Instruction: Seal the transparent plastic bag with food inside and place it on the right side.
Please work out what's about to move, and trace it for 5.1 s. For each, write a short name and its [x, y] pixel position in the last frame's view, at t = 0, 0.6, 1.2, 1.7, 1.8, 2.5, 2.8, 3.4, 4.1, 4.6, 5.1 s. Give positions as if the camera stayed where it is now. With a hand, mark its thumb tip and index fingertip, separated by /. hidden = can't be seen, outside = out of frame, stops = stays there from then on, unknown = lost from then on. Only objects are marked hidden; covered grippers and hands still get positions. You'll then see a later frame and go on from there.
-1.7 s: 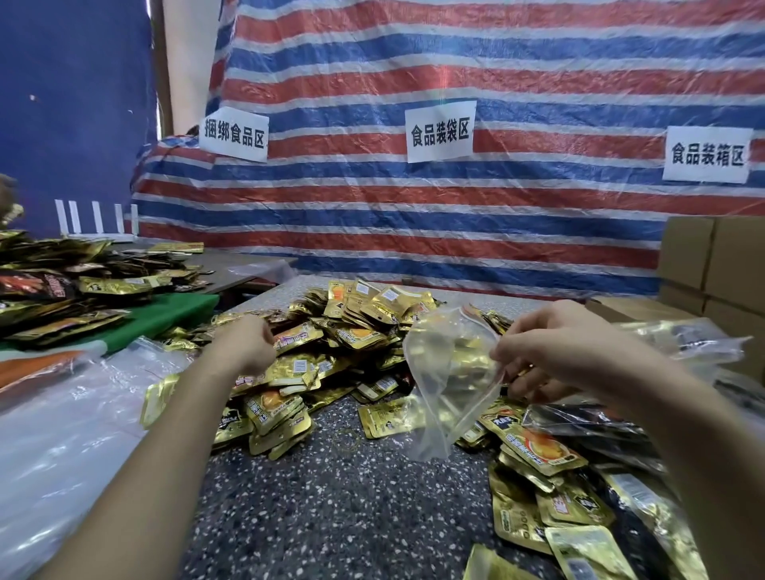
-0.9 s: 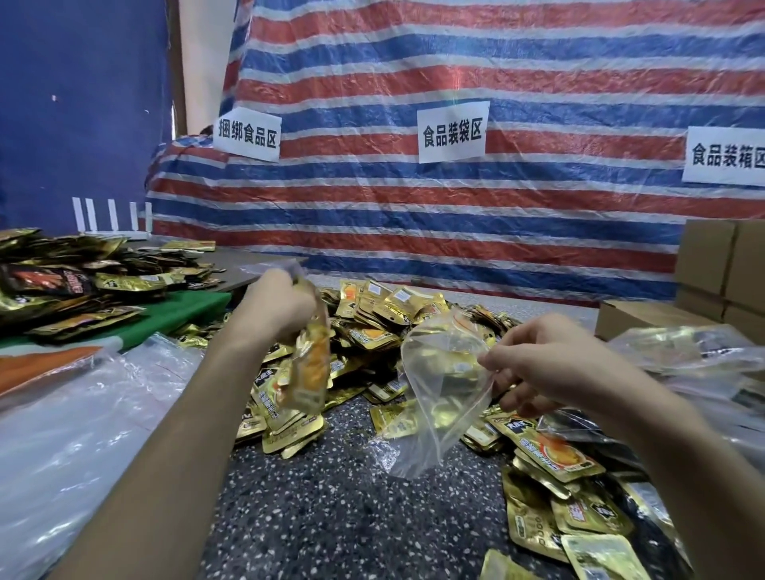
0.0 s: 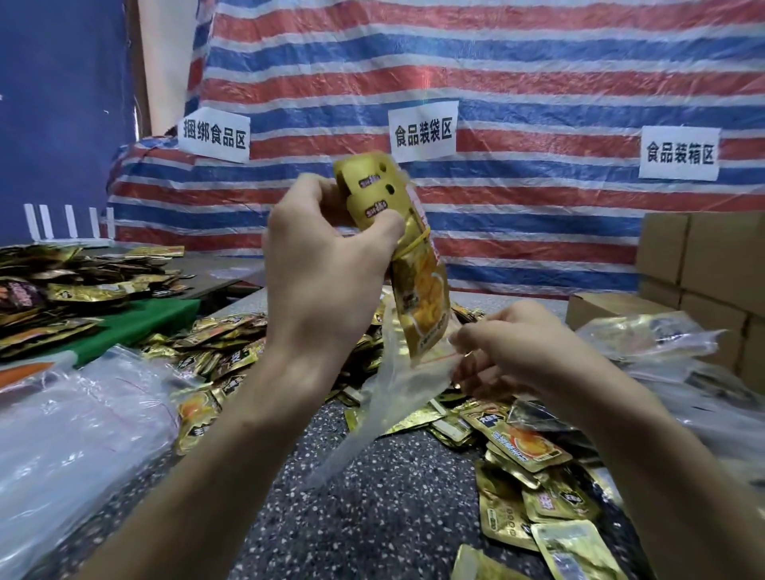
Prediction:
transparent zip bag: [400, 389] [433, 393] [430, 400] [435, 396] [435, 397] [436, 393] [440, 393] [441, 392] [435, 396] [421, 405] [440, 413]
bundle of golden snack packets: [404, 257] [429, 428] [414, 441] [418, 436] [418, 435] [420, 430] [424, 430] [423, 429] [419, 434] [412, 431] [423, 442]
loose bunch of golden snack packets: [265, 429] [265, 429] [265, 429] [261, 434] [260, 435] [335, 387] [354, 395] [348, 471] stops
bundle of golden snack packets: hidden hidden hidden hidden hidden [266, 418] [266, 418] [266, 418] [297, 336] [344, 245] [391, 277]
left hand: [396, 205]/[379, 197] [439, 315]/[415, 360] [305, 390]/[268, 362] [294, 378]/[270, 365] [292, 358]/[276, 364] [336, 338]/[342, 345] [375, 354]/[382, 354] [317, 407]/[278, 382] [291, 319]/[288, 316] [334, 220]/[338, 217] [409, 258]/[393, 237]
right hand: [454, 345]/[453, 368] [472, 283]/[465, 300] [474, 286]/[470, 308] [478, 285]/[475, 307] [478, 284]/[474, 307] [476, 285]/[473, 305] [479, 284]/[478, 304] [478, 284]/[481, 306] [476, 287]/[473, 309] [451, 294]/[453, 316] [461, 279]/[455, 301]

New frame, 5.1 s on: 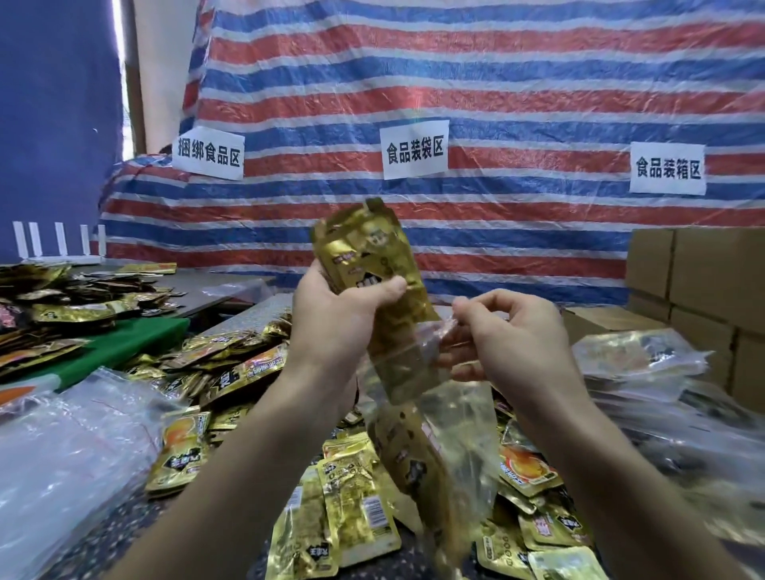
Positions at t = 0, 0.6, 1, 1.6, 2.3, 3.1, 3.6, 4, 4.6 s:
transparent zip bag: [433, 442] [415, 432] [418, 433] [441, 439] [461, 444] [464, 424] [473, 441] [480, 441] [461, 434]
bundle of golden snack packets: [415, 476] [387, 460] [398, 449] [405, 454] [425, 431] [423, 431] [439, 446] [444, 452] [421, 454]
bundle of golden snack packets: [377, 299] [430, 469] [431, 470] [455, 475] [465, 490] [473, 469] [494, 484] [498, 492] [470, 487]
left hand: [398, 276]/[381, 254] [392, 372]/[369, 373] [386, 338]/[385, 340] [376, 345]/[371, 333] [399, 344]/[400, 352] [384, 329]/[382, 333] [434, 333]/[435, 333] [445, 336]/[441, 339] [418, 330]/[409, 347]
right hand: [453, 298]/[447, 321] [451, 315]/[441, 333] [456, 344]/[456, 299] [494, 372]/[482, 359] [544, 366]/[516, 356] [543, 338]/[551, 342] [422, 333]/[423, 311] [437, 335]/[438, 339] [438, 344]/[447, 354]

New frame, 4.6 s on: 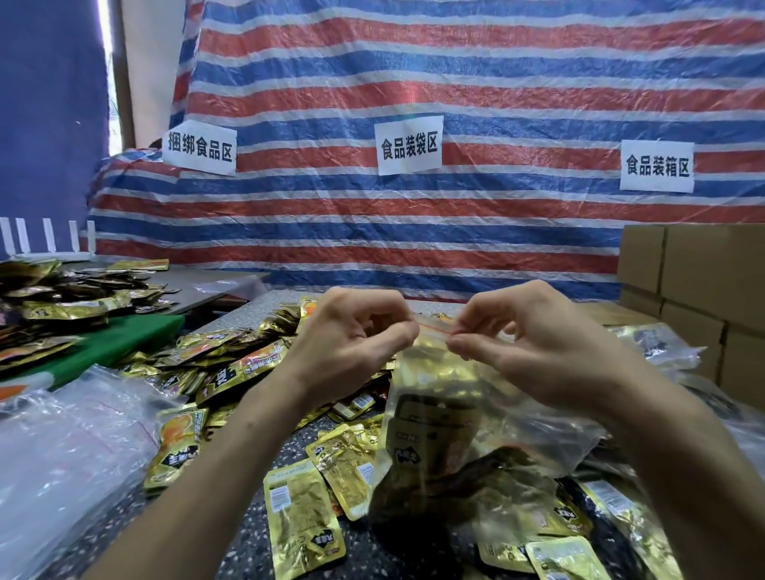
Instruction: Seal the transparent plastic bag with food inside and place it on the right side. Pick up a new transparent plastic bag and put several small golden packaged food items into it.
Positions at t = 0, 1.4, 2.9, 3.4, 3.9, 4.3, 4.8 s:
transparent zip bag: [460, 428] [475, 422] [462, 423] [481, 426] [499, 378] [650, 356] [656, 360]
bundle of golden snack packets: [421, 448] [409, 443] [386, 442] [398, 444] [451, 395] hidden hidden
bundle of golden snack packets: [472, 481] [456, 477] [436, 478] [448, 486] [489, 405] hidden hidden
left hand: [417, 326]/[409, 343] [410, 320]/[403, 339] [371, 312]/[372, 336] [396, 319]/[398, 340] [465, 343]/[463, 312] [470, 368]/[475, 347] [443, 370]/[443, 362]
right hand: [437, 339]/[447, 349] [482, 334]/[475, 314] [529, 364]/[530, 379] [504, 400]/[492, 336] [480, 358]/[481, 369] [651, 339]/[688, 343] [542, 315]/[590, 272]

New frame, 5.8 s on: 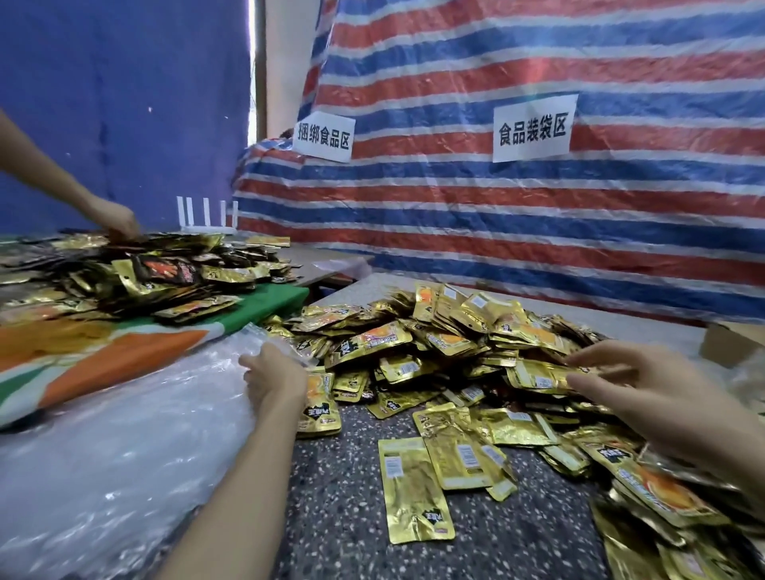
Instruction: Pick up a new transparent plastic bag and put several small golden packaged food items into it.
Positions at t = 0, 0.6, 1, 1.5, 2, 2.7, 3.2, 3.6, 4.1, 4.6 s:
transparent zip bag: [257, 353] [438, 306] [557, 372] [581, 397] [584, 397] [571, 404] [565, 327] [544, 360] [529, 451] [537, 473]
bundle of golden snack packets: [317, 404] [317, 404] [317, 404] [317, 404] [317, 404] [317, 404] [317, 404] [336, 403] [365, 402] [402, 401]
left hand: [282, 364]/[276, 364] [465, 279]/[466, 239] [584, 360]/[583, 334] [632, 363]/[615, 368] [622, 360]/[606, 353] [632, 379]/[610, 372] [513, 271]/[486, 292] [348, 397]/[321, 376] [330, 401]/[311, 375] [394, 435]/[389, 415]
right hand: [557, 376]/[557, 364] [570, 324]/[544, 358] [579, 338]/[556, 362] [588, 330]/[606, 381] [592, 357]/[587, 378] [589, 333]/[588, 373] [627, 353]/[651, 374] [581, 360]/[599, 399] [556, 467]/[574, 522] [548, 511]/[571, 549]

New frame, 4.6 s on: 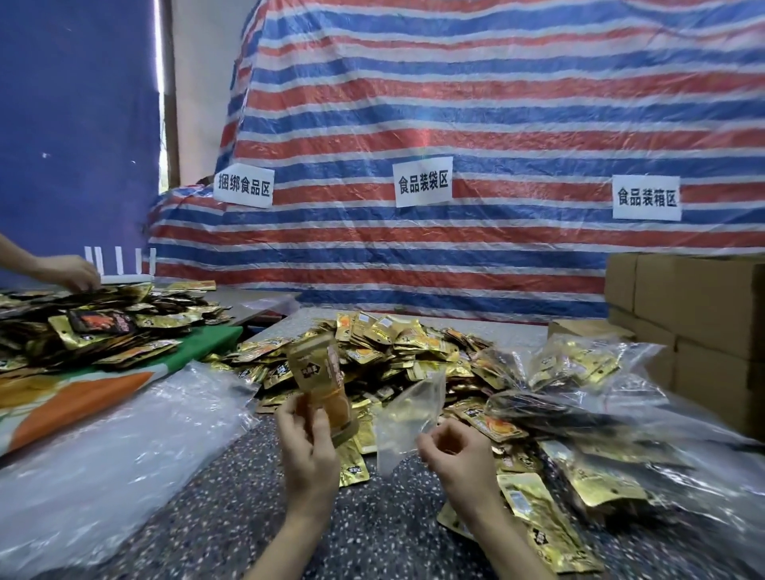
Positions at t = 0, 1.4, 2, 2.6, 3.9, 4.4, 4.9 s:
transparent zip bag: [409, 419] [386, 445] [396, 421] [388, 418] [395, 426] [402, 429] [413, 425]
bundle of golden snack packets: [322, 385] [385, 459] [393, 434] [396, 430] [397, 430] [399, 445] hidden
bundle of golden snack packets: [304, 363] [304, 363] [304, 363] [304, 363] [340, 371] [376, 403] [407, 432]
left hand: [318, 409]/[314, 395] [358, 430]/[361, 426] [361, 398]/[362, 393] [298, 397]/[291, 395] [296, 364]/[284, 347] [350, 366]/[362, 344] [419, 437]/[406, 424]
right hand: [416, 440]/[428, 456] [411, 436]/[395, 411] [419, 445]/[422, 382] [401, 446]/[411, 384] [405, 431]/[419, 380] [411, 424]/[427, 374] [440, 417]/[441, 372]

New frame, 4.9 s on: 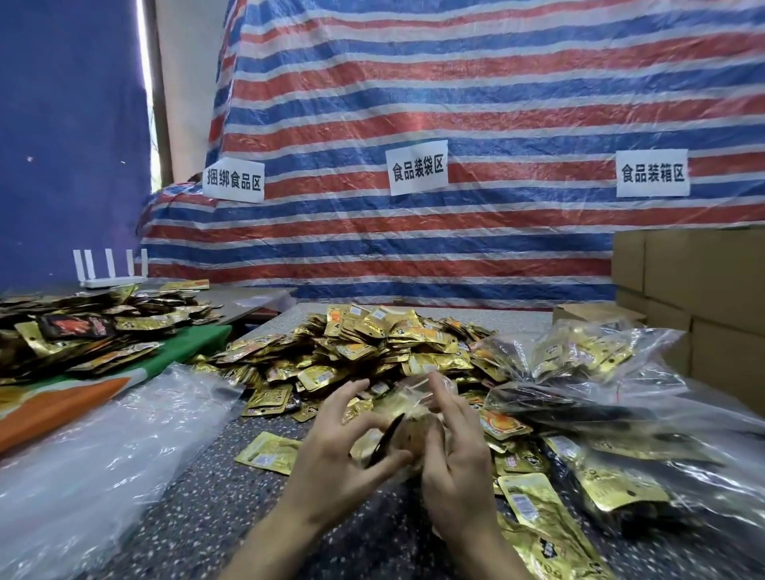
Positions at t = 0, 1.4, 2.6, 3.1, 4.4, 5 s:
transparent zip bag: [400, 428] [389, 436] [387, 431] [365, 429] [345, 441] [347, 444]
bundle of golden snack packets: hidden [386, 465] [387, 457] [370, 485] [352, 484] [357, 491]
bundle of golden snack packets: [394, 437] [389, 452] [384, 446] [342, 459] [330, 467] [334, 474]
left hand: [407, 443]/[394, 427] [355, 422]/[354, 427] [335, 403]/[334, 408] [308, 330]/[313, 336] [324, 341]/[328, 339] [323, 339]/[324, 340]
right hand: [431, 418]/[430, 367] [415, 425]/[432, 397] [417, 425]/[429, 411] [443, 362]/[435, 362] [331, 349]/[333, 348] [355, 353]/[360, 359]

